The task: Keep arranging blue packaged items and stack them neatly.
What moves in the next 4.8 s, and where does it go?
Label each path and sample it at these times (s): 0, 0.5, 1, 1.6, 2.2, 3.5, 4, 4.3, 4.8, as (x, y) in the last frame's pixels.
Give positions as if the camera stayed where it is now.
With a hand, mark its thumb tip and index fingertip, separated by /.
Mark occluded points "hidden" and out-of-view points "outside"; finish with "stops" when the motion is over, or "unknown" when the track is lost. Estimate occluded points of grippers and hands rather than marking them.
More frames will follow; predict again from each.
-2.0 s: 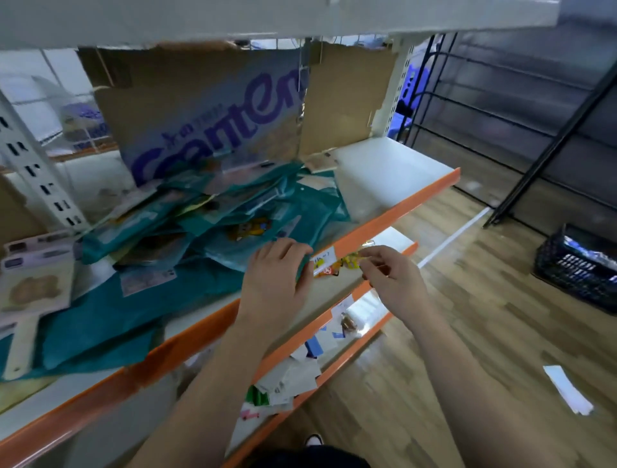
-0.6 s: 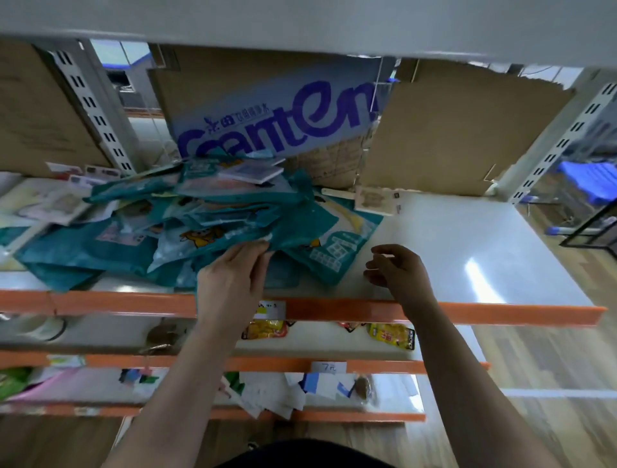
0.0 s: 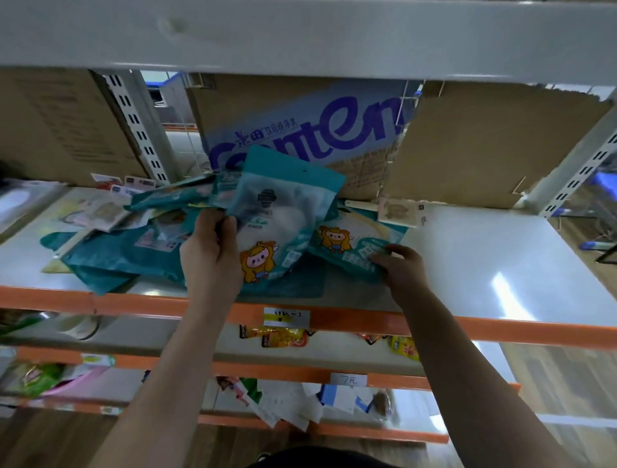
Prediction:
teal packet with grey-rimmed mirror: (275, 220) (275, 227) (306, 254) (178, 274) outside outside outside outside outside
teal packet with yellow-rimmed mirror: (355, 241) (378, 262) (420, 275) (319, 253) (122, 255) outside outside outside outside
left hand: (226, 219)/(226, 231) (236, 211)/(230, 224) (272, 229)/(272, 248) (109, 270)/(126, 289) outside outside outside outside outside
right hand: (368, 256)/(379, 246) (404, 265)/(403, 267) (469, 270)/(455, 274) (363, 233)/(352, 240) (127, 233)/(118, 248) outside outside outside outside

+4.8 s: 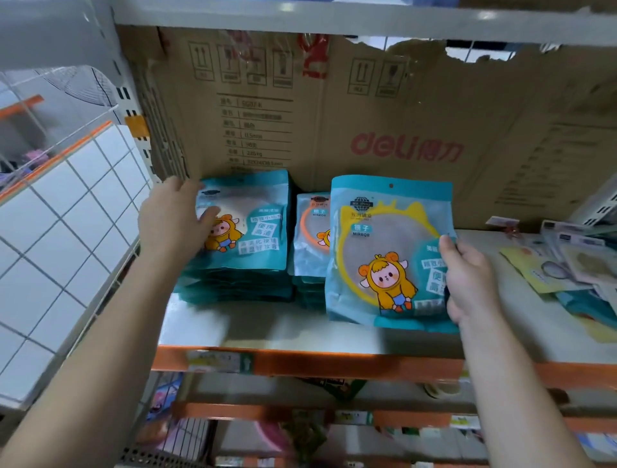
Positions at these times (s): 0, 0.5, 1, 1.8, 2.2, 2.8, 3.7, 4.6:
teal packet with yellow-rimmed mirror: (390, 251) (347, 219) stops
left hand: (215, 201)/(197, 185) (279, 301)/(270, 312) (279, 308)/(273, 314) (432, 334)/(420, 332) outside outside outside outside
right hand: (445, 232)/(432, 240) (376, 207)/(374, 211) (372, 218)/(380, 211) (534, 295)/(528, 292) outside outside outside outside

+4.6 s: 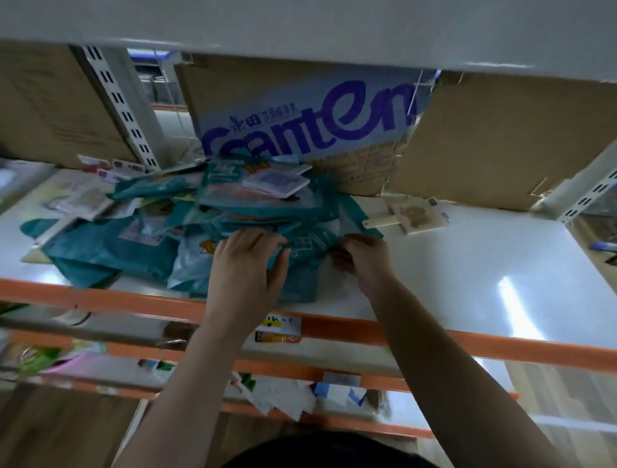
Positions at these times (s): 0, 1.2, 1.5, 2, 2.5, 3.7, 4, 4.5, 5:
teal packet with pale blue mirror: (333, 232) (342, 245) (350, 269) (347, 297) (365, 291) (283, 322) (175, 317) outside outside
teal packet with blue-rimmed mirror: (207, 253) (207, 253) (207, 253) (234, 256) (242, 261) (171, 332) (51, 344) outside outside
left hand: (283, 248)/(278, 244) (258, 287)/(261, 285) (250, 288)/(253, 285) (189, 252)/(175, 260) (217, 267)/(210, 273) (115, 340)/(121, 326) outside outside outside
right hand: (339, 241)/(341, 240) (354, 251)/(359, 251) (385, 275)/(409, 267) (402, 286)/(392, 287) (421, 288)/(409, 287) (344, 301)/(335, 306) (245, 294)/(244, 297) (68, 275)/(62, 281) outside

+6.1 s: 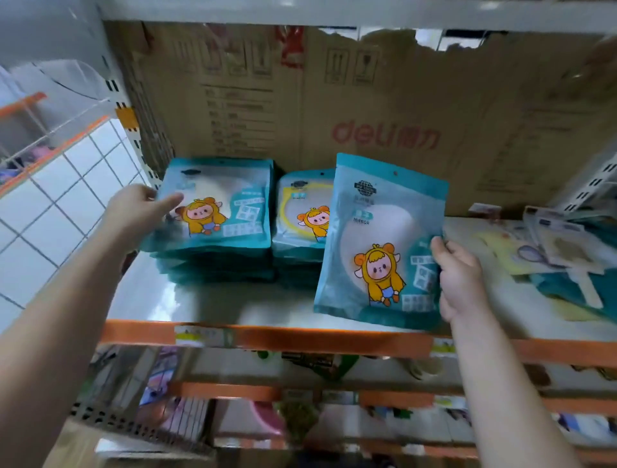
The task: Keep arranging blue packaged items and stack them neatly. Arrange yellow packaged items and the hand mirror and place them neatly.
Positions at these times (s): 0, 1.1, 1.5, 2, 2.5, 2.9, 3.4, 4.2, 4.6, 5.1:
teal packet with pale blue mirror: (383, 241) (371, 236) (335, 200) (336, 204) (341, 206) (339, 208) stops
yellow and white mirror packet: (516, 251) (516, 251) (516, 251) (516, 251) (516, 251) (516, 251) (516, 251) (516, 251) (516, 251) (526, 265)
left hand: (181, 191)/(167, 205) (191, 192)/(164, 189) (234, 225)/(224, 222) (279, 290)/(270, 302) (280, 294)/(272, 302) (282, 294)/(275, 301) (400, 319)/(390, 323) (586, 304)/(561, 305) (532, 246)/(516, 243) (543, 243)/(520, 236)
right hand: (433, 237)/(422, 237) (419, 227)/(410, 230) (367, 182)/(361, 185) (360, 202)/(364, 198) (370, 199)/(383, 185) (383, 193)/(385, 195) (507, 262)/(500, 262) outside outside outside

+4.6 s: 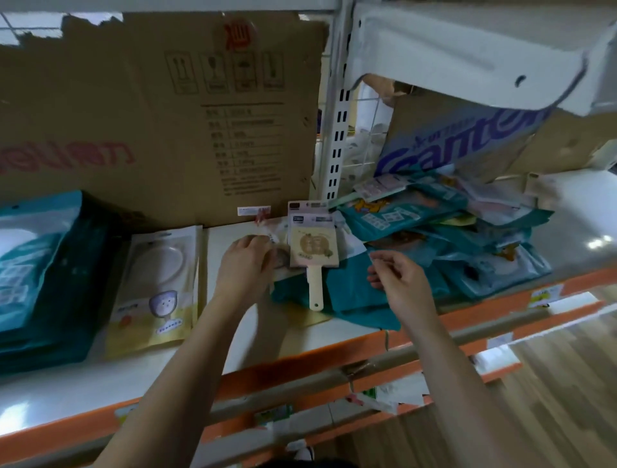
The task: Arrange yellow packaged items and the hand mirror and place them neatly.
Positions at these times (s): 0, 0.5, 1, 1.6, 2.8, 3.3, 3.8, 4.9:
yellow and white mirror packet: (278, 241) (286, 267) (283, 271) (268, 249) (313, 275) (318, 283) (270, 296) outside
teal packet with orange-rimmed mirror: (400, 209) (400, 209) (400, 209) (400, 209) (400, 216) (406, 226) (363, 249) (114, 228)
left hand: (270, 252)/(267, 248) (292, 243)/(280, 237) (296, 233)/(289, 250) (258, 224)/(248, 220) (297, 261)/(283, 249) (299, 264)/(287, 255) (240, 284)/(240, 278) outside
right hand: (378, 260)/(370, 256) (379, 256)/(371, 252) (383, 254)/(376, 251) (387, 253)/(378, 249) (415, 218)/(438, 217) (436, 233)/(431, 228) (424, 254)/(414, 251) (86, 237)/(86, 251)

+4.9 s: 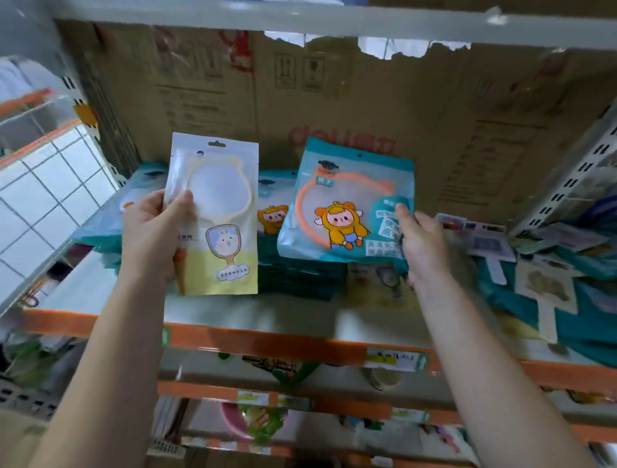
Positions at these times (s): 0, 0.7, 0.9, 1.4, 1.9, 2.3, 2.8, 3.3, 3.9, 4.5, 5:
yellow and white mirror packet: (215, 215) (180, 225) (190, 224) (349, 218) (407, 263) (385, 265) (382, 259) (383, 258) (391, 261) stops
teal packet with orange-rimmed mirror: (347, 206) (293, 200) (293, 201) (247, 203) stops
lilac square hand mirror: (490, 246) (490, 246) (490, 246) (490, 246) (490, 246) (490, 246) (490, 246) (490, 246) (482, 244) (485, 253) (447, 247)
cream square hand mirror: (546, 286) (546, 286) (546, 286) (546, 286) (546, 286) (546, 286) (546, 286) (546, 286) (540, 284) (535, 291) (522, 292)
left hand: (188, 190)/(195, 198) (148, 204)/(158, 208) (160, 202)/(167, 209) (320, 190)/(327, 199) (395, 240)/(390, 248) (369, 248)/(361, 245) (362, 239)/(358, 242) (358, 241)/(348, 229) (501, 253)/(481, 247) (527, 277)/(508, 282) (480, 267)/(469, 270)
right hand: (398, 206)/(388, 216) (307, 208)/(318, 205) (309, 210)/(328, 211) (435, 261)/(433, 251) (467, 319)/(460, 314) (469, 321)/(463, 318) (467, 318)/(462, 316) (471, 317)/(462, 316) (586, 316)/(573, 311) (579, 307)/(588, 308) (553, 315)/(574, 291)

